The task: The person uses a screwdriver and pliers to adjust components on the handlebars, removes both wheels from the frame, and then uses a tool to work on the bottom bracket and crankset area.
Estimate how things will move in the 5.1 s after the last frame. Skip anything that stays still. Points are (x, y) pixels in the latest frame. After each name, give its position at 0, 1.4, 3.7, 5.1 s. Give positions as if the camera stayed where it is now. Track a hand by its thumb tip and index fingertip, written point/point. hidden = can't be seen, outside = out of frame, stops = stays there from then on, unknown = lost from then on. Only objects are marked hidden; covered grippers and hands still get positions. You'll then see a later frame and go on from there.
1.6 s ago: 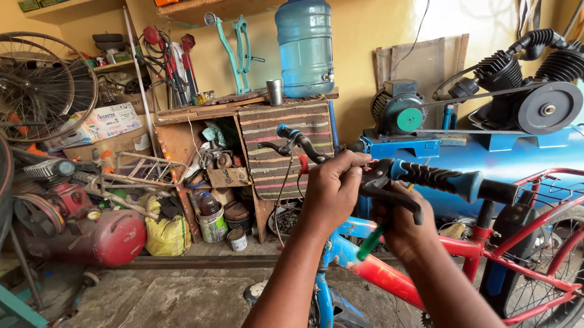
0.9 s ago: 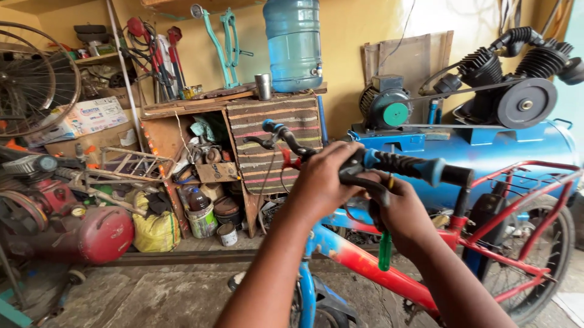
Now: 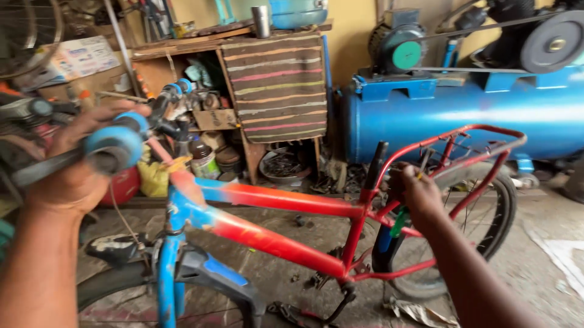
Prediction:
red and blue bicycle: (292, 228) (273, 237) hidden (259, 238)
green-handled screwdriver: (401, 216) hidden hidden (330, 221)
left hand: (108, 149)/(124, 114) (395, 168)/(399, 156) outside (207, 235)/(196, 236)
right hand: (407, 165)/(397, 165) (331, 189)/(331, 188) unknown

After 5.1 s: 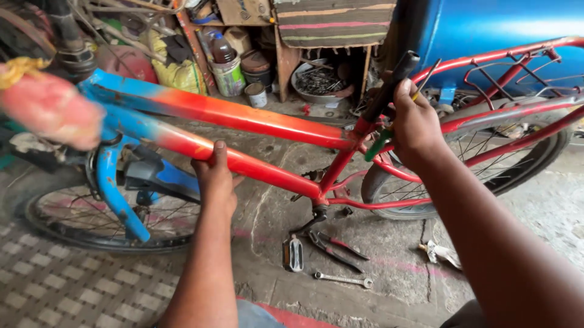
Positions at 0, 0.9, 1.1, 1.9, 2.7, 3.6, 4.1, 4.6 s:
red and blue bicycle: (283, 155) (272, 169) (276, 163) (266, 175) (228, 193) (263, 178) (268, 202) (280, 221)
green-handled screwdriver: (383, 139) (336, 189) (351, 219) (371, 249) stops
left hand: (220, 146)/(207, 147) (238, 128)/(227, 137) (237, 120)/(227, 126) (195, 135)/(165, 193) (137, 164)/(130, 184) (122, 203)/(148, 168) (176, 185)/(192, 204) (201, 237)/(218, 237)
right hand: (404, 78)/(384, 81) (341, 191)/(341, 169) (355, 228)/(364, 219) (446, 74)/(446, 73) (395, 83)/(367, 92) (404, 120)/(375, 124) (389, 153)/(378, 166) (381, 210)/(392, 231)

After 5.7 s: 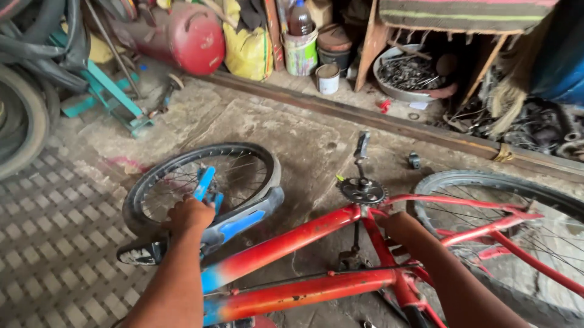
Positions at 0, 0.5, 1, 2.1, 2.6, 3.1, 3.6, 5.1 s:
red and blue bicycle: (324, 255) (347, 258) (364, 216) (384, 200) (400, 207) (395, 205) (410, 210) (413, 206)
green-handled screwdriver: outside outside outside outside outside outside (496, 326) outside
left hand: (214, 202)/(193, 200) (216, 201)/(208, 199) (181, 103)/(173, 97) (207, 147)/(201, 151) (217, 144)/(205, 144) (321, 27)/outside (374, 205)/(371, 154) (369, 199)/(361, 159)
right hand: (377, 221)/(382, 230) (386, 230)/(387, 235) (425, 176)/(427, 180) (461, 189)/(458, 183) (457, 197)/(456, 194) (461, 249)/(467, 232) outside/(427, 306) outside

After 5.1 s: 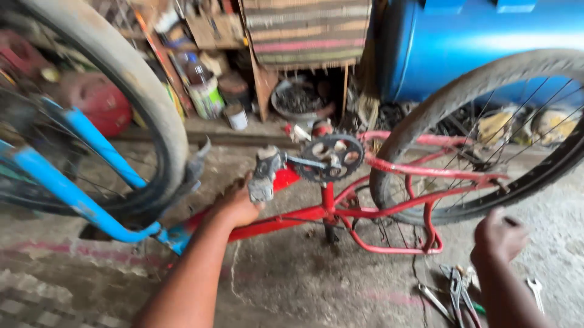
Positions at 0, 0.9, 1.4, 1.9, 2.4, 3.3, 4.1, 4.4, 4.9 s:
red and blue bicycle: (292, 196) (278, 203) (285, 194) (287, 195) (285, 194) (286, 192) (294, 192) (288, 196) (295, 198)
left hand: (258, 200)/(247, 171) (264, 211)/(257, 177) (269, 205)/(258, 170) (269, 209)/(258, 172) (268, 209)/(256, 171) (268, 206)/(255, 167) (276, 179)/(263, 163) (318, 202)/(296, 196) (362, 205)/(354, 171)
right hand: (494, 209)/(506, 222) (405, 179)/(414, 156) (386, 182)/(390, 158) (362, 164)/(360, 149) (361, 164)/(355, 147) (361, 170)/(354, 148) (380, 174)/(381, 139) (435, 186)/(440, 163) (455, 185)/(461, 175)

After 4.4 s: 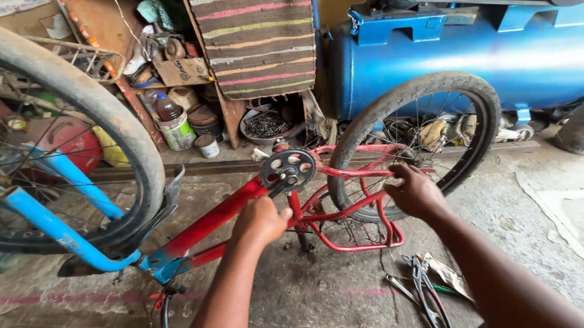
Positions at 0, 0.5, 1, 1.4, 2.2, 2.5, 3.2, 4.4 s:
red and blue bicycle: (265, 210) (271, 211) (271, 209) (262, 208) (259, 207) (261, 208) (265, 206) (277, 190)
left hand: (289, 211)/(271, 209) (324, 209)/(317, 182) (302, 184)/(295, 178) (283, 193)/(274, 188) (279, 205)/(273, 205) (275, 205)/(272, 205) (248, 168)/(245, 173) (278, 135)/(283, 140)
right hand: (386, 187)/(389, 168) (405, 185)/(409, 176) (348, 204)/(358, 209) (293, 245)/(307, 240) (322, 167)/(324, 157) (322, 172)/(322, 163) (342, 162)/(341, 153) (297, 114)/(296, 114)

